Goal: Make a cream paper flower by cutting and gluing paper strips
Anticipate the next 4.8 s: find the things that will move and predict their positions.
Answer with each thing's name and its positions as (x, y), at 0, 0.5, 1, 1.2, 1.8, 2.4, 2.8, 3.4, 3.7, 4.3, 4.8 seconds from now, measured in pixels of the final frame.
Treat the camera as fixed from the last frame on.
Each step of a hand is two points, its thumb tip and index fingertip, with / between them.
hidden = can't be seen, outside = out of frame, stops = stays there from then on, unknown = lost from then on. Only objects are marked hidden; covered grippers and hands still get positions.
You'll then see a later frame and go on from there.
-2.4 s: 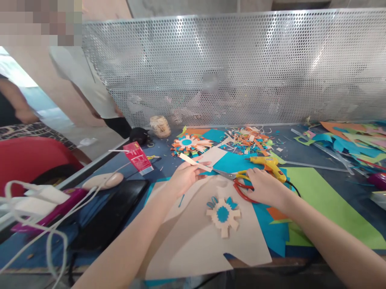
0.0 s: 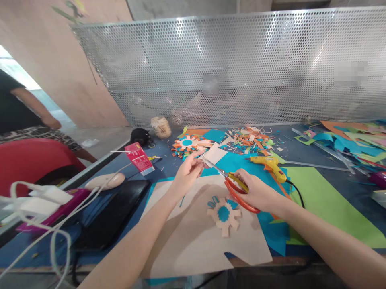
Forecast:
scissors with red and yellow handles: (230, 180) (230, 180) (230, 179) (233, 177) (240, 174) (244, 177) stops
yellow hot glue gun: (269, 164) (269, 164) (269, 164) (269, 164) (269, 164) (269, 164) (268, 162) (263, 162) (261, 162) (260, 156) (250, 151)
cream paper strip: (200, 158) (199, 158) (199, 156) (197, 161) (197, 162) (199, 164) (200, 165) hidden hidden hidden (221, 177)
left hand: (205, 164)/(206, 153) (205, 164)/(205, 154) (207, 165)/(205, 154) (206, 164)/(199, 151) (203, 166)/(202, 159) (208, 169)/(207, 160) (210, 168)/(208, 162) (212, 180)/(222, 168) (198, 197)/(218, 184) (208, 179)/(219, 172) (223, 184)/(220, 171)
right hand: (229, 191)/(236, 187) (230, 191)/(236, 188) (231, 189)/(235, 187) (232, 185)/(238, 184) (241, 179)/(249, 172) (248, 170)/(251, 169) (266, 159)/(282, 161) (260, 163)/(274, 166) (260, 166)/(274, 166) (264, 161)/(275, 161) (253, 160)/(262, 153)

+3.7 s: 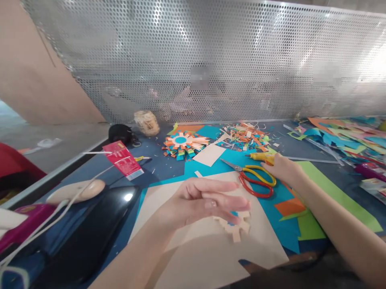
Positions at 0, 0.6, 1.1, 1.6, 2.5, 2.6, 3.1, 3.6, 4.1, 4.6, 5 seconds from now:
yellow hot glue gun: (265, 158) (266, 152) (260, 147) (261, 148) (253, 149) (253, 149) (251, 149) (251, 148) (251, 148) (253, 151) (258, 153)
cream paper strip: hidden hidden (223, 175) (224, 175) (218, 168) (218, 168) (217, 167) (219, 169) (216, 168) (209, 176) (208, 172)
left hand: (215, 204)/(234, 186) (219, 180)/(227, 171) (226, 183)/(221, 169) (222, 178)/(216, 167) (220, 172)/(212, 164) (220, 172)/(212, 164) (219, 171)/(211, 163) (220, 173)/(213, 165) (219, 170)/(211, 163) (213, 166)/(206, 159) (214, 166)/(207, 160)
right hand: (261, 162)/(272, 161) (265, 157)/(275, 156) (257, 157)/(264, 149) (255, 158)/(263, 150) (255, 159)/(257, 156) (255, 159)/(257, 157) (256, 159)/(256, 158) (257, 158)/(256, 158) (257, 158)/(257, 158) (255, 161)/(260, 154) (259, 158)/(265, 157)

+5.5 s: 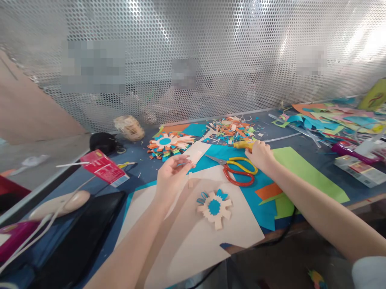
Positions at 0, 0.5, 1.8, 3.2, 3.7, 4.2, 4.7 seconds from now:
cream paper flower with blue center and loops: (214, 207) (214, 208) (225, 166) (221, 169) (220, 169) (221, 168) (219, 175)
cream paper strip: (190, 173) (190, 173) (206, 169) (201, 173) (200, 170) (205, 183) (202, 172)
left hand: (193, 162)/(188, 157) (195, 162)/(190, 156) (203, 170)/(200, 160) (212, 174)/(209, 176) (210, 173)/(208, 174) (199, 167)/(207, 166) (215, 179)/(209, 169)
right hand: (247, 149)/(255, 146) (213, 196)/(221, 179) (225, 162)/(231, 156) (222, 167)/(228, 162) (222, 169)/(228, 165) (232, 167)/(227, 170) (233, 179)/(227, 183)

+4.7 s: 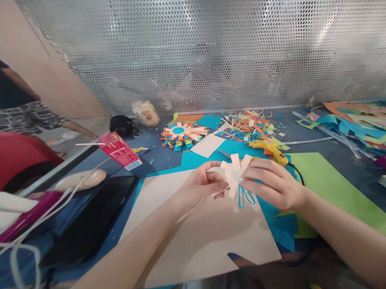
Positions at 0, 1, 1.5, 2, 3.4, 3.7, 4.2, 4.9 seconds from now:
cream paper flower with blue center and loops: (236, 177) (235, 180) (235, 182) (234, 183) (236, 168) (234, 166) (222, 164) (208, 154)
cream paper strip: (216, 170) hidden hidden hidden hidden (212, 171) (229, 187) hidden
left hand: (230, 181)/(223, 167) (232, 183)/(226, 168) (232, 185)/(229, 168) (233, 187)/(230, 170) (203, 157)/(204, 155) (214, 160)/(217, 161) (221, 168)/(215, 165) (209, 159)/(205, 158)
right hand: (252, 185)/(245, 188) (249, 192)/(242, 193) (249, 197)/(241, 198) (245, 204)/(239, 202) (237, 170)/(246, 165) (242, 166)/(246, 162) (257, 149)/(259, 142) (266, 149)/(277, 148)

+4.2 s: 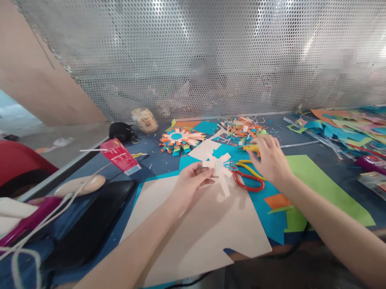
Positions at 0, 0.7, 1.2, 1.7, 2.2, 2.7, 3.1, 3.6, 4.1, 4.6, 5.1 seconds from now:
yellow hot glue gun: (255, 149) (260, 147) (237, 143) (234, 146) (234, 146) (236, 143) (234, 145) (234, 144) (232, 147) (240, 142) (253, 145)
cream paper flower with blue center and loops: (218, 166) (205, 158) (204, 157) (203, 158) (203, 158) (203, 158) (204, 158) (204, 157) (205, 158) stops
left hand: (217, 170)/(212, 168) (206, 162)/(202, 162) (204, 162)/(200, 162) (204, 162)/(200, 163) (204, 162)/(199, 163) (203, 161)/(198, 165) (203, 161)/(197, 166) (204, 162)/(197, 167) (206, 162)/(199, 168) (205, 162)/(199, 166) (206, 162)/(203, 164)
right hand: (250, 152)/(251, 146) (259, 152)/(268, 152) (246, 159)/(248, 148) (246, 160)/(243, 158) (246, 160)/(244, 159) (250, 158)/(245, 154) (248, 158)/(246, 156) (250, 157)/(245, 152) (248, 159)/(244, 155) (245, 158)/(250, 145) (253, 153)/(261, 149)

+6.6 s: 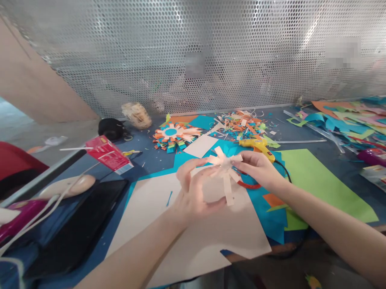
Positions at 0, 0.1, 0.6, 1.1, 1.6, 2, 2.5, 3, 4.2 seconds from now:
cream paper flower with blue center and loops: (224, 164) (223, 165) (222, 168) (224, 167) (223, 169) (223, 169) (224, 170) (220, 168) (219, 189)
cream paper strip: (229, 191) (226, 184) (203, 182) (202, 182) (202, 179) (202, 180) hidden hidden hidden
left hand: (224, 193)/(215, 169) (223, 192)/(212, 169) (218, 185)/(222, 185) (218, 182)/(224, 184) (222, 188)/(223, 179) (221, 187)/(223, 179) (212, 182)/(222, 174) (213, 171)/(202, 155) unknown
right hand: (232, 162)/(236, 168) (232, 162)/(234, 168) (231, 166)/(234, 172) (231, 164)/(235, 171) (231, 166)/(233, 170) (230, 167)/(231, 170) (229, 167)/(230, 173) (228, 172)/(229, 164) (242, 183)/(235, 185)

